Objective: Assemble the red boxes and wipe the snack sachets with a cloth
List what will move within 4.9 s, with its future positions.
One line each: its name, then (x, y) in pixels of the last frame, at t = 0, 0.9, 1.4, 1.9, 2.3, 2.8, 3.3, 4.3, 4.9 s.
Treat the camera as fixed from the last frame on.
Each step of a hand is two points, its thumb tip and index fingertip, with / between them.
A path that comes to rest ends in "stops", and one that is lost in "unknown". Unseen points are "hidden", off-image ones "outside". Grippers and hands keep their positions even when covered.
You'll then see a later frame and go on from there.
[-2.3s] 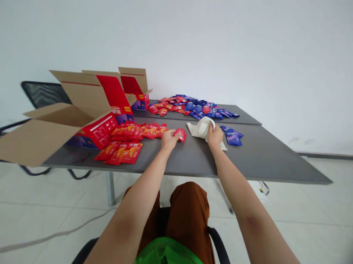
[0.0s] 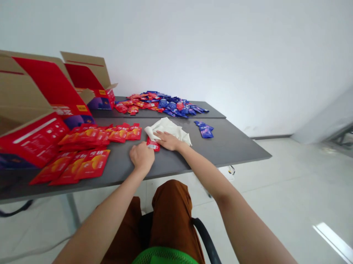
white cloth: (167, 131) (167, 128) (167, 134) (166, 131) (165, 129) (159, 135) (163, 127) (168, 126) (174, 126)
red snack sachet: (153, 145) (153, 143) (153, 149) (152, 146) (152, 145) (151, 150) (149, 142) (151, 143) (145, 151)
left hand: (147, 148)/(148, 147) (146, 146)/(147, 146) (146, 146)/(146, 145) (144, 144)/(145, 144) (146, 146)/(146, 146) (143, 145)/(142, 144) (143, 144)/(143, 144) (144, 144)/(148, 148) (135, 148)/(137, 146)
right hand: (156, 141)/(151, 135) (154, 137)/(151, 131) (163, 143)/(158, 142) unknown

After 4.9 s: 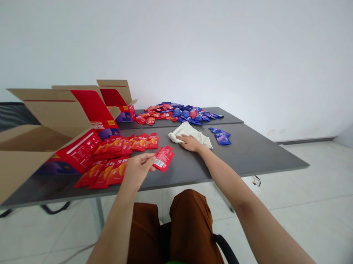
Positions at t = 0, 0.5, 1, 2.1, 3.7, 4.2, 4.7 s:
white cloth: (189, 133) (189, 133) (189, 133) (189, 134) (188, 135) (199, 126) (185, 135)
red snack sachet: (163, 158) (142, 162) (129, 165) (128, 165) hidden (128, 167) (128, 167)
red snack sachet: hidden hidden hidden hidden (154, 118) (181, 137) (171, 152)
left hand: (155, 156)/(156, 154) (150, 168)/(154, 172) (142, 169)/(144, 170) (128, 167)/(115, 155) (157, 122)/(156, 122) (181, 145)/(179, 148) (171, 162)/(168, 160)
right hand: (182, 143)/(175, 137) (183, 143)/(176, 137) (183, 144)/(176, 137) (182, 144)/(176, 137) (179, 147)/(173, 140) (204, 124)/(201, 122) (177, 147)/(173, 140)

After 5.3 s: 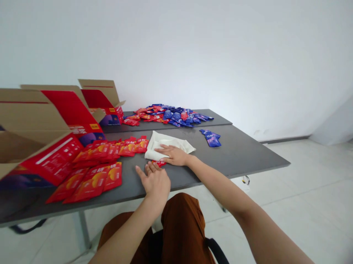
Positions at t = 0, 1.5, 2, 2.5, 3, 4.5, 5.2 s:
right hand: (160, 160)/(154, 151) (167, 164)/(161, 160) (165, 155)/(162, 149) (164, 159)/(159, 156) (164, 165)/(158, 159) (160, 159)/(157, 150) (162, 154)/(158, 149)

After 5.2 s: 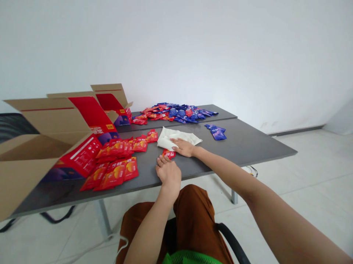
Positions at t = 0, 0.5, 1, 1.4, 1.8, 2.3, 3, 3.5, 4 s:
white cloth: (177, 139) (175, 145) (190, 142) (196, 136) (187, 142) (177, 144) (175, 144) (176, 140) (174, 138)
red snack sachet: (168, 155) (168, 153) (168, 151) (169, 150) (164, 148) (158, 157) (162, 160) (162, 157) (162, 155)
left hand: (170, 162)/(164, 156) (169, 163)/(163, 157) (170, 162)/(165, 157) (168, 158)/(167, 160) (160, 155)/(158, 157) (161, 161)/(161, 158) (156, 164)/(162, 158) (157, 164)/(162, 158) (159, 163)/(160, 158)
right hand: (171, 148)/(167, 144) (175, 159)/(167, 153) (195, 154)/(185, 147) (189, 149)/(186, 138) (178, 145)/(175, 147) (172, 163)/(164, 153) (172, 160)/(163, 153) (174, 156)/(164, 148) (169, 149)/(161, 142)

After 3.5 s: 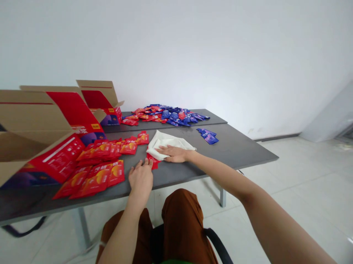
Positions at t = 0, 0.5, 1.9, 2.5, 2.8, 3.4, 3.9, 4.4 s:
white cloth: (168, 144) (166, 141) (155, 144) (165, 148) (173, 152) (190, 143) stops
red snack sachet: (152, 161) (153, 159) (154, 163) (151, 164) (148, 155) (155, 166) (155, 165) (136, 164)
left hand: (147, 168)/(152, 162) (149, 167)/(151, 162) (152, 169)/(151, 165) (153, 170)/(151, 167) (151, 170)/(149, 167) (144, 169)/(158, 154) (147, 167)/(146, 168) (129, 161)/(117, 155)
right hand: (165, 161)/(155, 152) (161, 153)/(152, 145) (157, 157)/(142, 153) (164, 157)/(158, 157) (178, 159)/(176, 162) (185, 146)/(184, 149) stops

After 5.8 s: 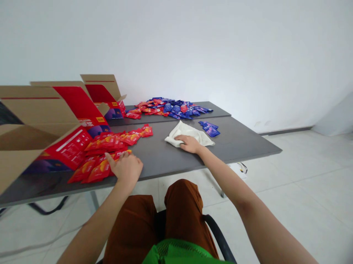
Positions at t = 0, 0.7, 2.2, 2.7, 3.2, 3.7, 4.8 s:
white cloth: (188, 133) (190, 134) (184, 132) (184, 132) (185, 134) (190, 138) (181, 138)
blue snack sachet: hidden hidden (169, 109) (170, 109) (164, 130) (166, 151) (165, 148)
left hand: (135, 157)/(134, 160) (170, 142)/(172, 141) (170, 115)/(168, 112) (165, 114)/(166, 113) (162, 120)/(159, 119) (163, 140)/(165, 139) (169, 152)/(164, 153)
right hand: (182, 146)/(175, 140) (176, 146)/(172, 140) (172, 156)/(168, 140) (172, 152)/(167, 140) (172, 145)/(169, 141) (192, 134)/(184, 140) (170, 150)/(165, 142)

